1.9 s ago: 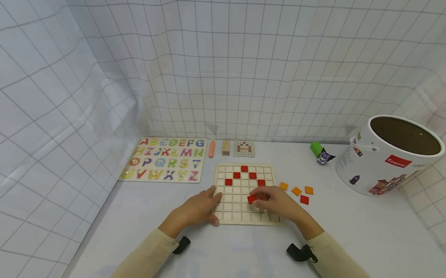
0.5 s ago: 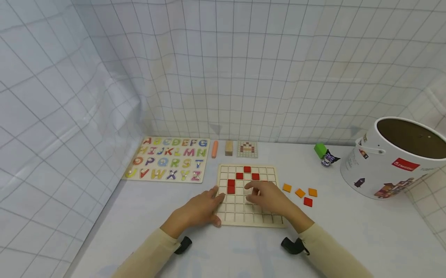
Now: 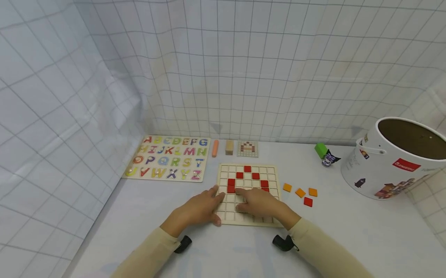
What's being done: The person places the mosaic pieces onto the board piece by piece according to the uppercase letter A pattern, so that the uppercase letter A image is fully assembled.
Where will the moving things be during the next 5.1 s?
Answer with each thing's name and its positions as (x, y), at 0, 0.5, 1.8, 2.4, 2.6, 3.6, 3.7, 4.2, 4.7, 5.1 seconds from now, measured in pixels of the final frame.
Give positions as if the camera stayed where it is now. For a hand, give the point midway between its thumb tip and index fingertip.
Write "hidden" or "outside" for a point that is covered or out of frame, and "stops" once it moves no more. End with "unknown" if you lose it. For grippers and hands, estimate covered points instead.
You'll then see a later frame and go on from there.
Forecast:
red square mosaic tile: (308, 202) (308, 202) hidden (308, 203) (308, 203) (300, 196) (297, 197) (270, 193) (239, 196) (231, 196)
right hand: (229, 199) (250, 198) (282, 199) (301, 205) (302, 205) (293, 196) (289, 196) (263, 193) (232, 196) (225, 198)

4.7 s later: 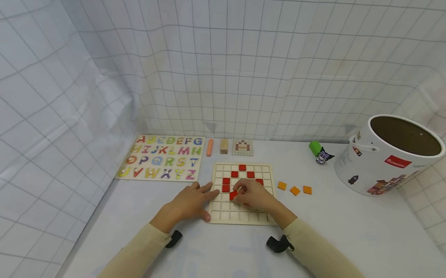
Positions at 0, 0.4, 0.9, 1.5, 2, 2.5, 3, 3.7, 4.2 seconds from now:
orange square mosaic tile: (307, 190) (307, 190) (307, 190) (307, 190) (307, 191) (309, 187) (290, 177) (235, 189) (235, 189)
right hand: (227, 195) (220, 197) (223, 195) (299, 186) (301, 192) (302, 189) (281, 178) (230, 190) (232, 185)

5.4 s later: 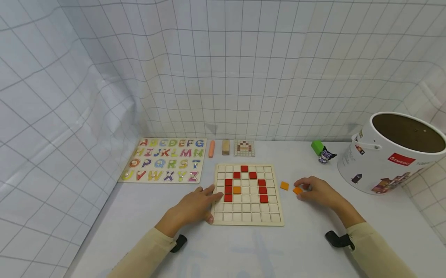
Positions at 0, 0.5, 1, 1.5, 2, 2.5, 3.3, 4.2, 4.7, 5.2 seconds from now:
orange square mosaic tile: (298, 191) (299, 189) (300, 183) (297, 181) (285, 178) (248, 187) (245, 190) stops
right hand: (288, 191) (289, 189) (291, 182) (290, 180) (278, 178) (241, 188) (239, 191) (285, 181) (277, 188) (278, 184)

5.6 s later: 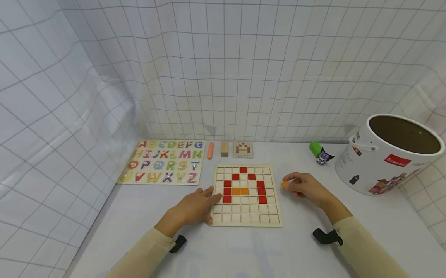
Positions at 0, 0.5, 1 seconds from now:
orange square mosaic tile: (285, 185) (271, 184) (256, 187)
right hand: (276, 183) (263, 184) (249, 188)

